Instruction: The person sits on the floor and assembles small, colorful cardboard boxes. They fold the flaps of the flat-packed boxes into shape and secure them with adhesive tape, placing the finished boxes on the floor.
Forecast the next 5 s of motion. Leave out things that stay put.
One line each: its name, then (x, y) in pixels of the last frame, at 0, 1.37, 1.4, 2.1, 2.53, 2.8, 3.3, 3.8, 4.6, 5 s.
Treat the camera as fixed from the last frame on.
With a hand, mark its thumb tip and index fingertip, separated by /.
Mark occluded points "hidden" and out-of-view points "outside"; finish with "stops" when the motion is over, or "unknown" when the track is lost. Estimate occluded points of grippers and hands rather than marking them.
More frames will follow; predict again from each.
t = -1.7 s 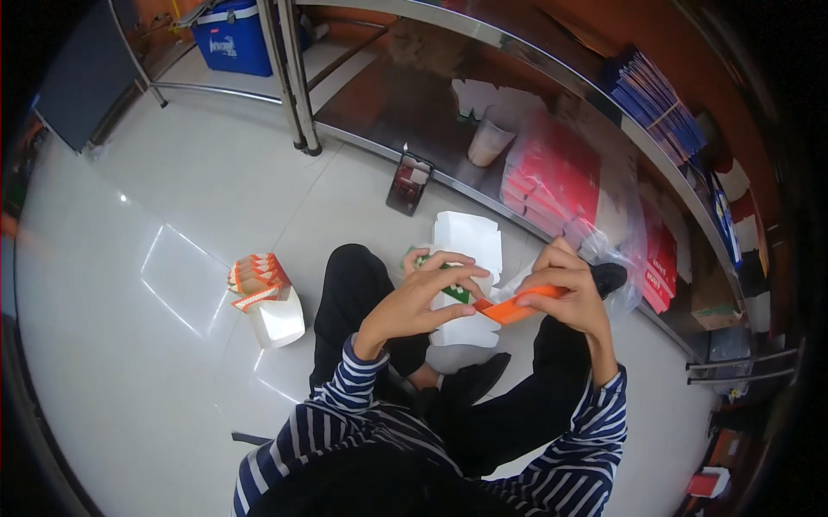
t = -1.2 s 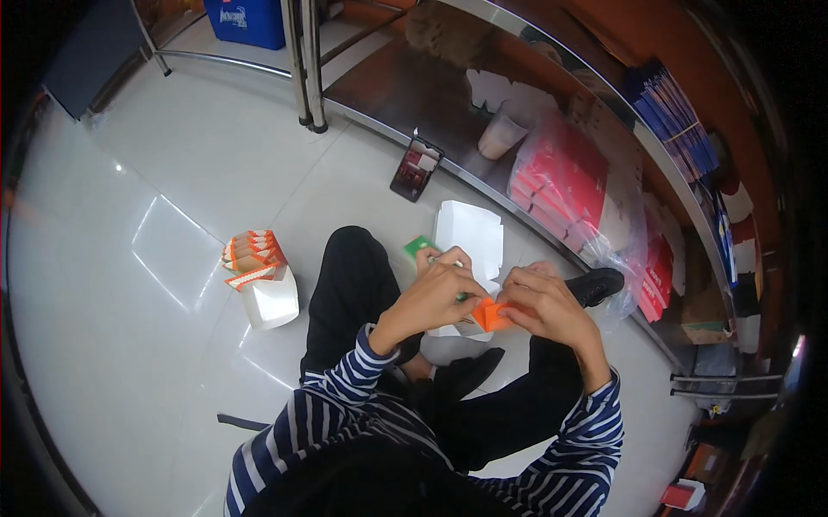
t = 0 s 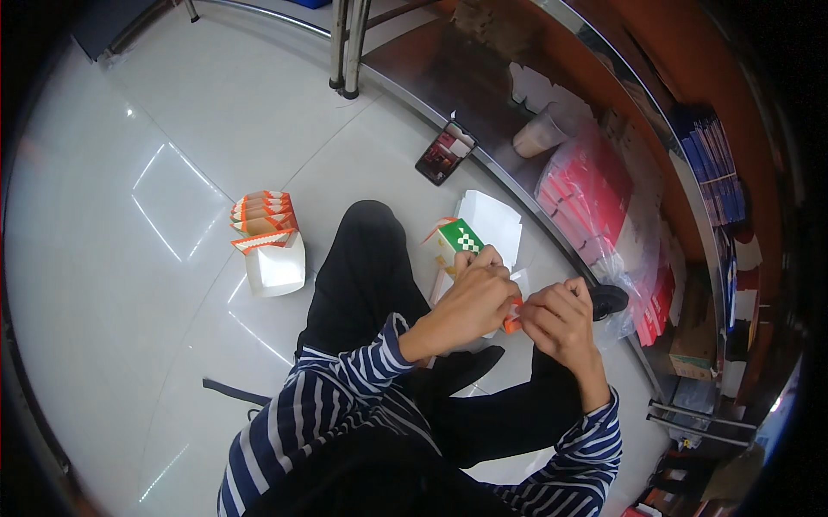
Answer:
orange, green and white cardboard box: (481, 284) (522, 294) (525, 294) (539, 318) (508, 321) (390, 333) (279, 330) (288, 316) (274, 254) (270, 255)
left hand: (506, 304)/(509, 302) (501, 318)/(518, 299) (495, 315)/(516, 293) (505, 282)/(506, 240) (499, 267)/(495, 255) (368, 294)/(361, 278) (242, 295)/(225, 221) (279, 220)/(270, 191) (264, 206)/(267, 191) (291, 307)/(277, 277)
right hand: (525, 319)/(527, 312) (520, 298)/(520, 285) (525, 290)/(525, 278) (554, 259)/(552, 247) (535, 267)/(550, 268) (482, 318)/(483, 284) (305, 307)/(287, 297) (316, 288)/(302, 281) (284, 239)/(275, 233) (285, 247)/(290, 226)

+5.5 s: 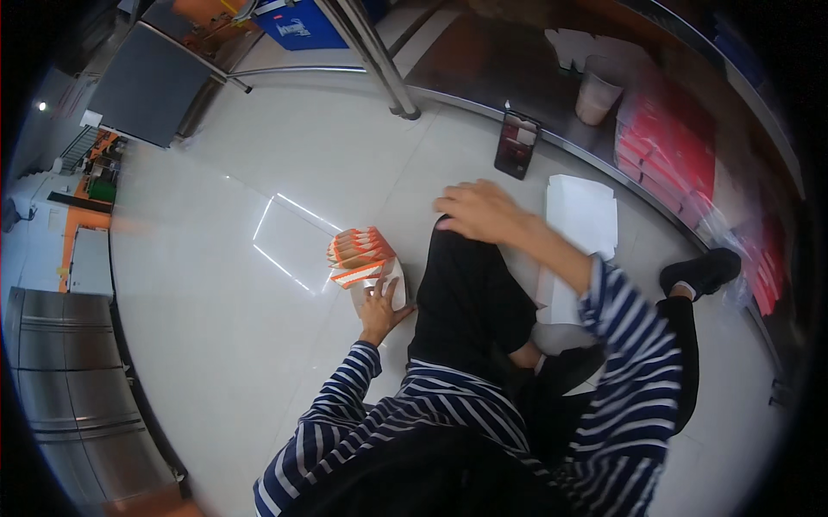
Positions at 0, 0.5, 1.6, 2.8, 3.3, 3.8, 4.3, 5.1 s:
orange, green and white cardboard box: (578, 248) (578, 248) (582, 254) (591, 264) (605, 248) (602, 261) (614, 230) (621, 247)
left hand: (413, 309)/(395, 277) (409, 322)/(378, 288) (433, 314)/(414, 287) (556, 294)/(556, 252) (627, 234)/(618, 220) (619, 249)/(622, 239) (618, 275)/(631, 274) (608, 272)/(617, 267)
right hand: (452, 229)/(449, 213) (583, 328)/(579, 295) (585, 324)/(575, 310) (622, 281)/(624, 268) (698, 232)/(694, 213) (646, 234)/(648, 214) (647, 278)/(644, 253) (622, 287)/(620, 252)

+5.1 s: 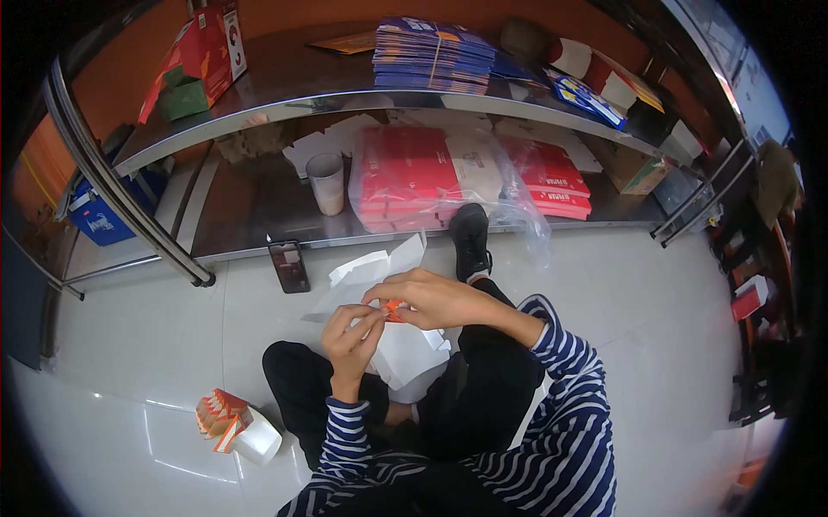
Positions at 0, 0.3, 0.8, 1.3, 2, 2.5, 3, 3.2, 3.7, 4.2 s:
orange, green and white cardboard box: (382, 295) (392, 312) (366, 316) (379, 314) (407, 293) (405, 298) (408, 300) (408, 306) (405, 302) (385, 298)
left hand: (383, 318)/(383, 311) (390, 327)/(378, 303) (340, 337)/(329, 328) (366, 327)/(359, 316) (393, 337)/(399, 328) (387, 335)/(389, 327) (385, 345)/(386, 338) (388, 349)/(388, 346) (386, 351)/(384, 345) (370, 334)/(359, 328)
right hand: (394, 321)/(375, 300) (395, 333)/(375, 305) (423, 283)/(402, 276) (390, 306)/(394, 298) (394, 322)/(396, 315) (401, 319)/(396, 316) (405, 318)/(399, 315) (399, 326)/(391, 321) (376, 336)/(380, 326) (372, 337)/(355, 326)

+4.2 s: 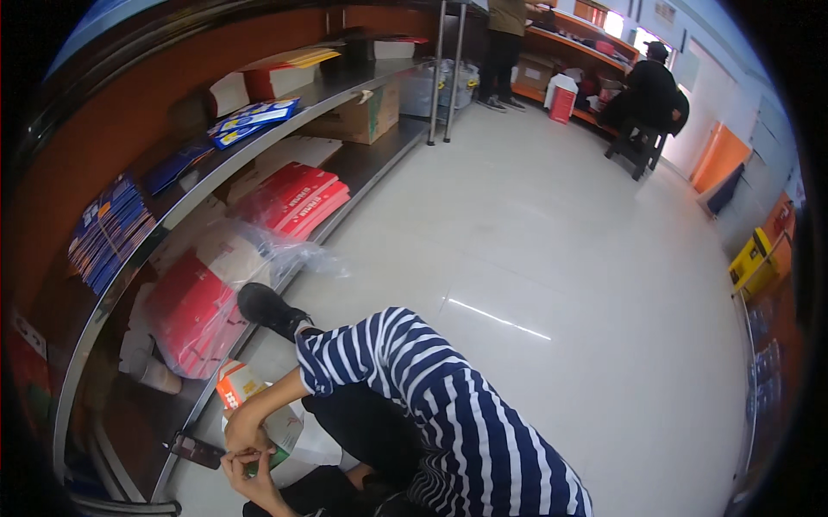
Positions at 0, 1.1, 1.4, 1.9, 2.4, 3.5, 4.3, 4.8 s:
orange, green and white cardboard box: (256, 416) (256, 415) (252, 424) (223, 420) (197, 450) (203, 443) (194, 435) (210, 440)
left hand: (270, 451)/(258, 455) (279, 451)/(251, 448) (279, 448)/(253, 448) (255, 446)/(236, 445) (229, 451)/(210, 449) (237, 445)/(223, 447) (209, 485)/(199, 485) (215, 471)/(209, 469)
right hand: (280, 448)/(264, 451) (282, 442)/(267, 434) (283, 441)/(271, 438) (251, 438)/(242, 440) (237, 437)/(217, 442) (229, 441)/(208, 428) (220, 411)/(214, 404) (221, 431)/(209, 426)

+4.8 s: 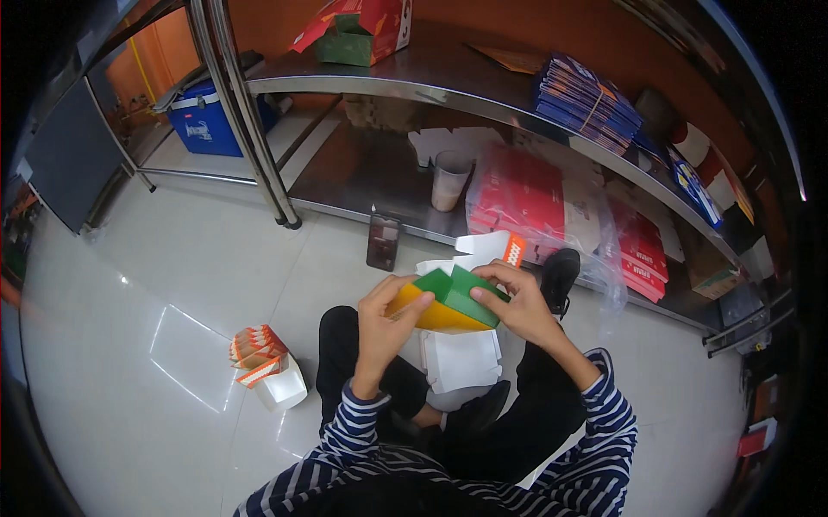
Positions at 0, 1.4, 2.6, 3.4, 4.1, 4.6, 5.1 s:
orange, green and white cardboard box: (459, 282) (447, 278) (445, 295) (447, 274) (435, 271) (448, 296) (443, 295)
left hand: (425, 294)/(417, 284) (461, 335)/(458, 312) (443, 313)/(435, 305) (441, 314)/(440, 310) (443, 314)/(440, 293) (437, 315)/(399, 262) (430, 313)/(425, 311)
right hand: (478, 293)/(473, 276) (467, 318)/(468, 306) (468, 291)/(463, 284) (466, 315)/(458, 301) (457, 319)/(456, 302) (502, 282)/(494, 275) (489, 301)/(485, 288)

